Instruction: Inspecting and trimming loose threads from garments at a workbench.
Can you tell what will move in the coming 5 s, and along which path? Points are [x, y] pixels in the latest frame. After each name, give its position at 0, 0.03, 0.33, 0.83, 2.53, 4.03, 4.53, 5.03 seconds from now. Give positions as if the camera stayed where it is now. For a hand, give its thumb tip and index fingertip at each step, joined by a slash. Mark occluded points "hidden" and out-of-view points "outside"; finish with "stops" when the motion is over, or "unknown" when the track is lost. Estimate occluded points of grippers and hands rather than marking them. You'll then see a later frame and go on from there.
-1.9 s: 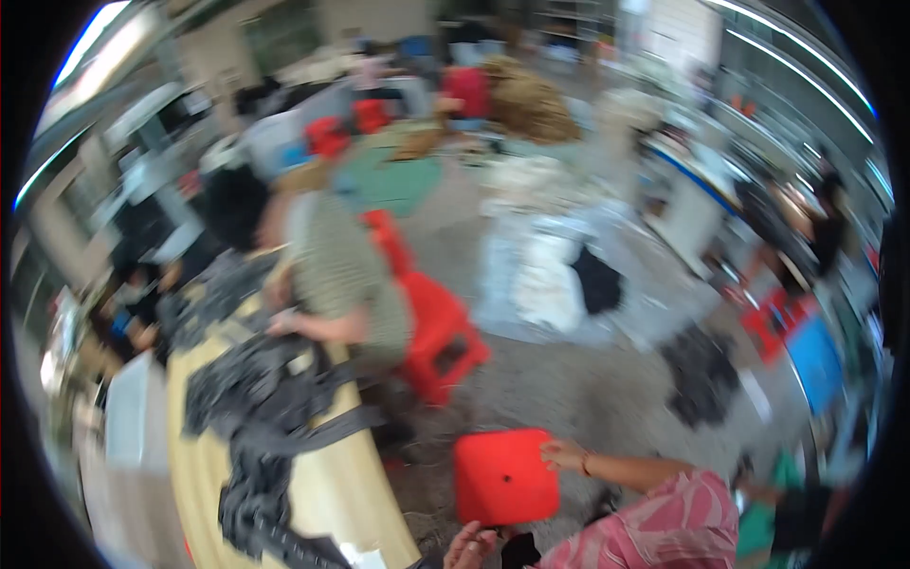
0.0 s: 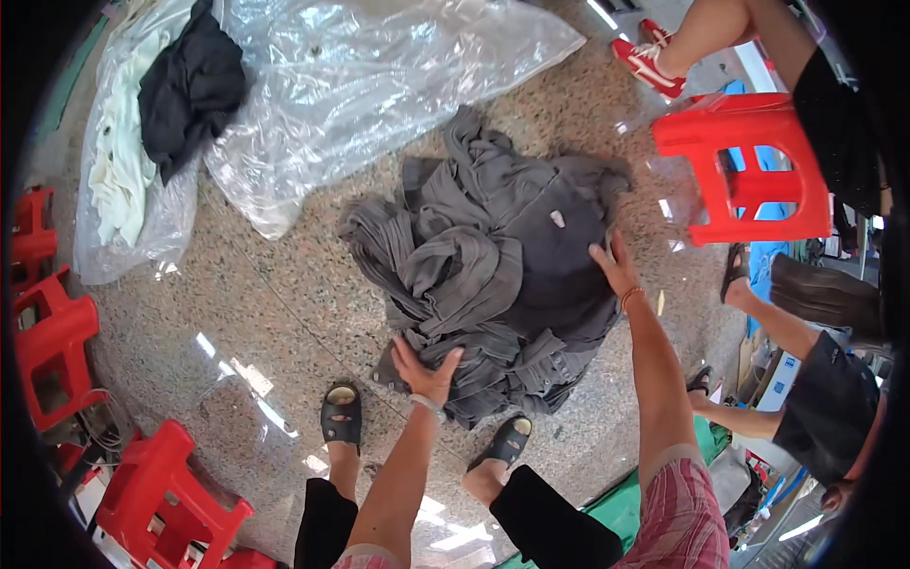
large pile of gray garments: [486, 270] [494, 272] [492, 280] [439, 565] hidden hidden hidden hidden
left hand: [456, 355]/[390, 340] [474, 350]/[403, 333] [495, 357]/[478, 338] outside/[355, 554] unknown
right hand: [588, 251]/[607, 235] [595, 242]/[613, 229] [561, 295]/[557, 291] [546, 540]/[524, 494] unknown

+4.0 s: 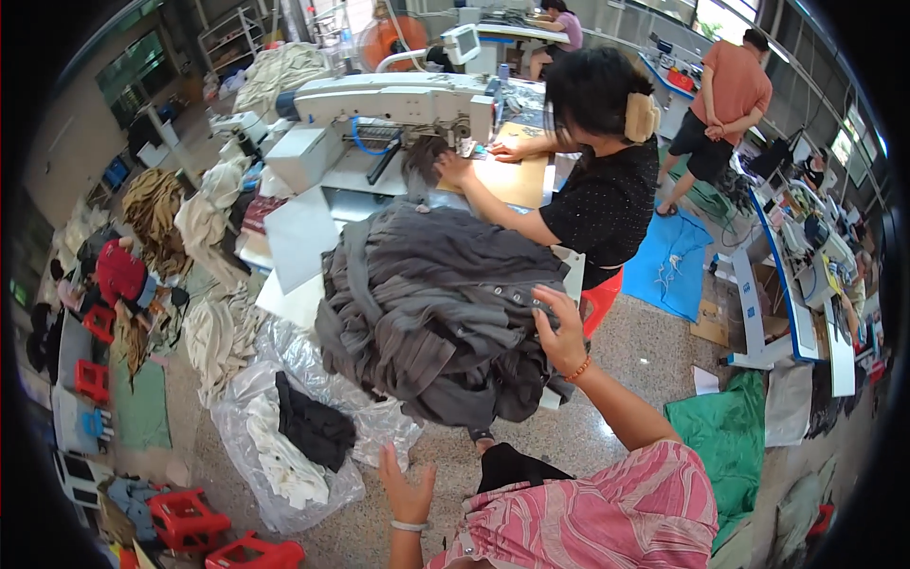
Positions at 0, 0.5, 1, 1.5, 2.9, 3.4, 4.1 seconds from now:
red plastic stool: [256, 555] [256, 555] [256, 555] [256, 555] [256, 555] outside outside
left hand: [434, 472]/[387, 445] outside outside outside outside unknown
right hand: [536, 312]/[536, 294] [432, 517]/[423, 510] [485, 552]/[488, 547] outside outside outside outside

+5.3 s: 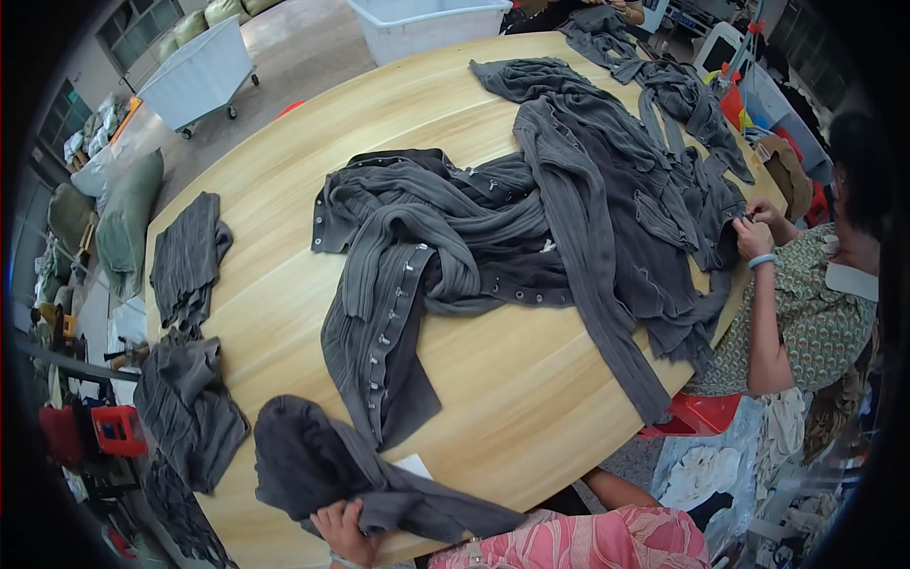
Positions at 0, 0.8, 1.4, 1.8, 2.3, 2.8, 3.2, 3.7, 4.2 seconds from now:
gray ribbed cardigan with hooks and eyelets: [348, 477] [481, 486] [488, 363] [510, 390] [482, 465] [496, 498] [486, 478] [495, 451] [487, 466]
left hand: [380, 521]/[354, 501] [376, 528]/[340, 439] [390, 437]/[360, 396] [402, 439]/[414, 427] [382, 533]/[371, 511] [427, 545]/[426, 516] [293, 497]/[295, 483] [336, 502]/[331, 483] [352, 519]/[340, 494]
right hand: [547, 457]/[543, 438] [585, 363]/[566, 349] [620, 290]/[611, 282] [557, 412]/[569, 361] [621, 319]/[625, 291] [557, 500]/[546, 496] [608, 434]/[604, 416] [603, 424]/[608, 407] [614, 428]/[618, 407]

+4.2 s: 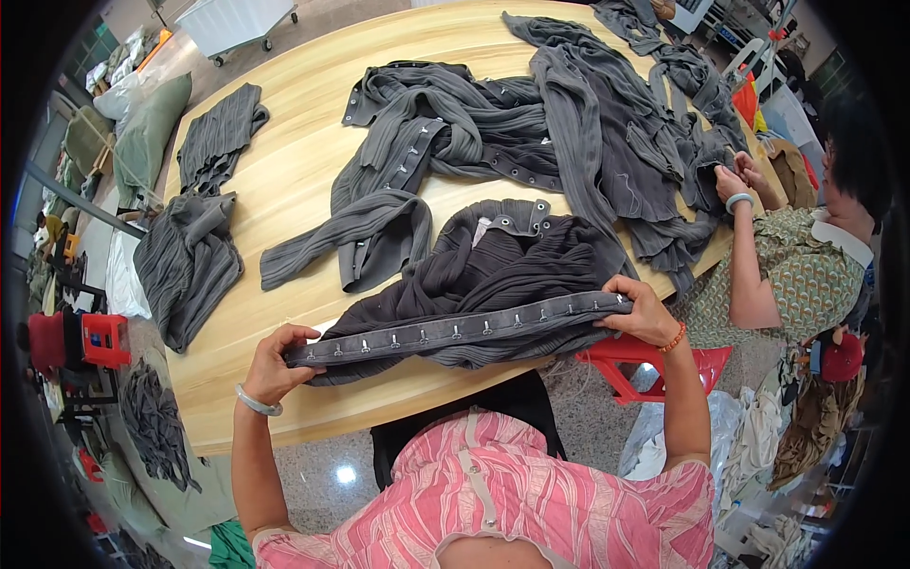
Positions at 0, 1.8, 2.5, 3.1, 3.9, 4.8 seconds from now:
gray ribbed cardigan with hooks and eyelets: [469, 296] [739, 90] [446, 242] [429, 250] [411, 280] [416, 290]
right hand: [599, 324]/[604, 304] [840, 161]/[838, 138] [337, 358]/[353, 338] [472, 337]/[462, 322] [586, 227]/[573, 203] [601, 225]/[585, 207]

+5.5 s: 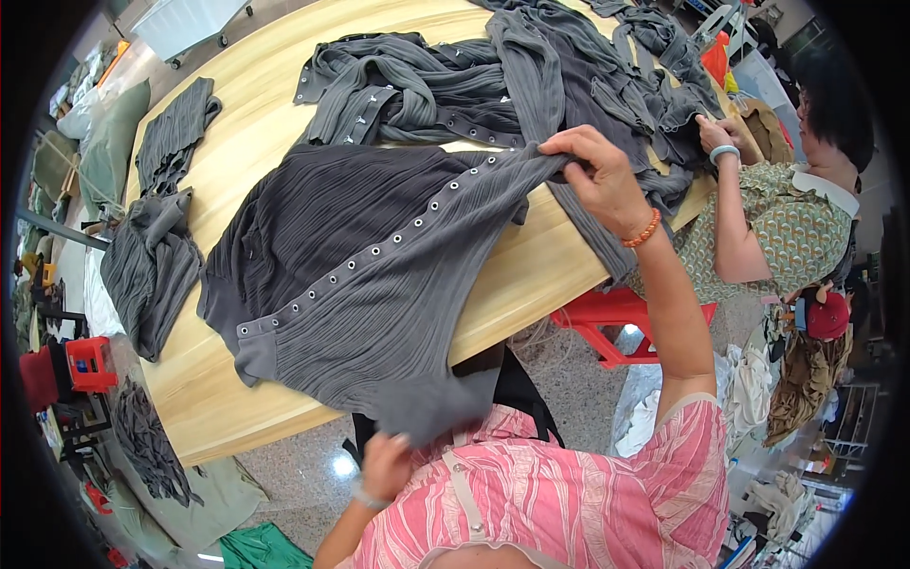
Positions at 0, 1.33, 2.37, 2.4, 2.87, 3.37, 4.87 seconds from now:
gray ribbed cardigan with hooks and eyelets: [377, 270] [348, 311] [351, 317] [358, 314] [372, 348] [364, 331] [369, 319]
left hand: [401, 438]/[408, 423] [250, 234]/[244, 204] [249, 296]/[252, 275] [248, 300]/[249, 280] [255, 335]/[255, 321] [216, 321]/[208, 308] [253, 351]/[250, 345]
right hand: [572, 164]/[550, 150] [431, 244]/[421, 226] [617, 143]/[590, 157] [597, 156]/[581, 165] [292, 342]/[268, 317] [303, 293]/[291, 264] [514, 233]/[517, 234]

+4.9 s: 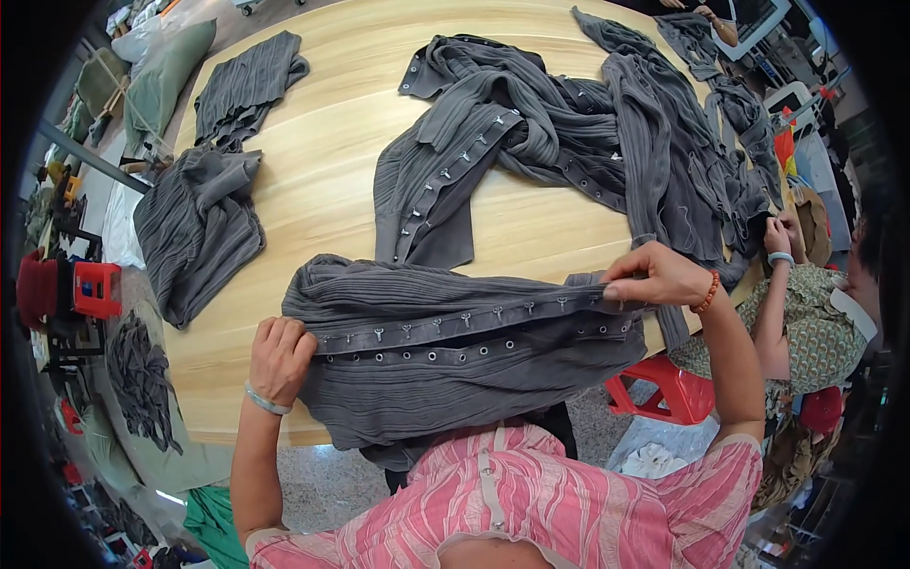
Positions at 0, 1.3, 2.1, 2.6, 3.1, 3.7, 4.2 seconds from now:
gray ribbed cardigan with hooks and eyelets: [455, 349] [444, 343] [443, 356] [454, 359] [479, 353] [462, 315] [475, 336]
left hand: [309, 347]/[309, 341] [314, 279]/[303, 272] [370, 306]/[366, 273] [396, 371]/[403, 361] [329, 301]/[327, 291] [321, 249]/[320, 216] [349, 263]/[365, 242]
right hand: [609, 299]/[606, 296] [466, 274]/[454, 242] [506, 322]/[511, 297] [522, 295]/[523, 286] [577, 303]/[566, 260] [571, 205]/[575, 165] [576, 283]/[581, 271]

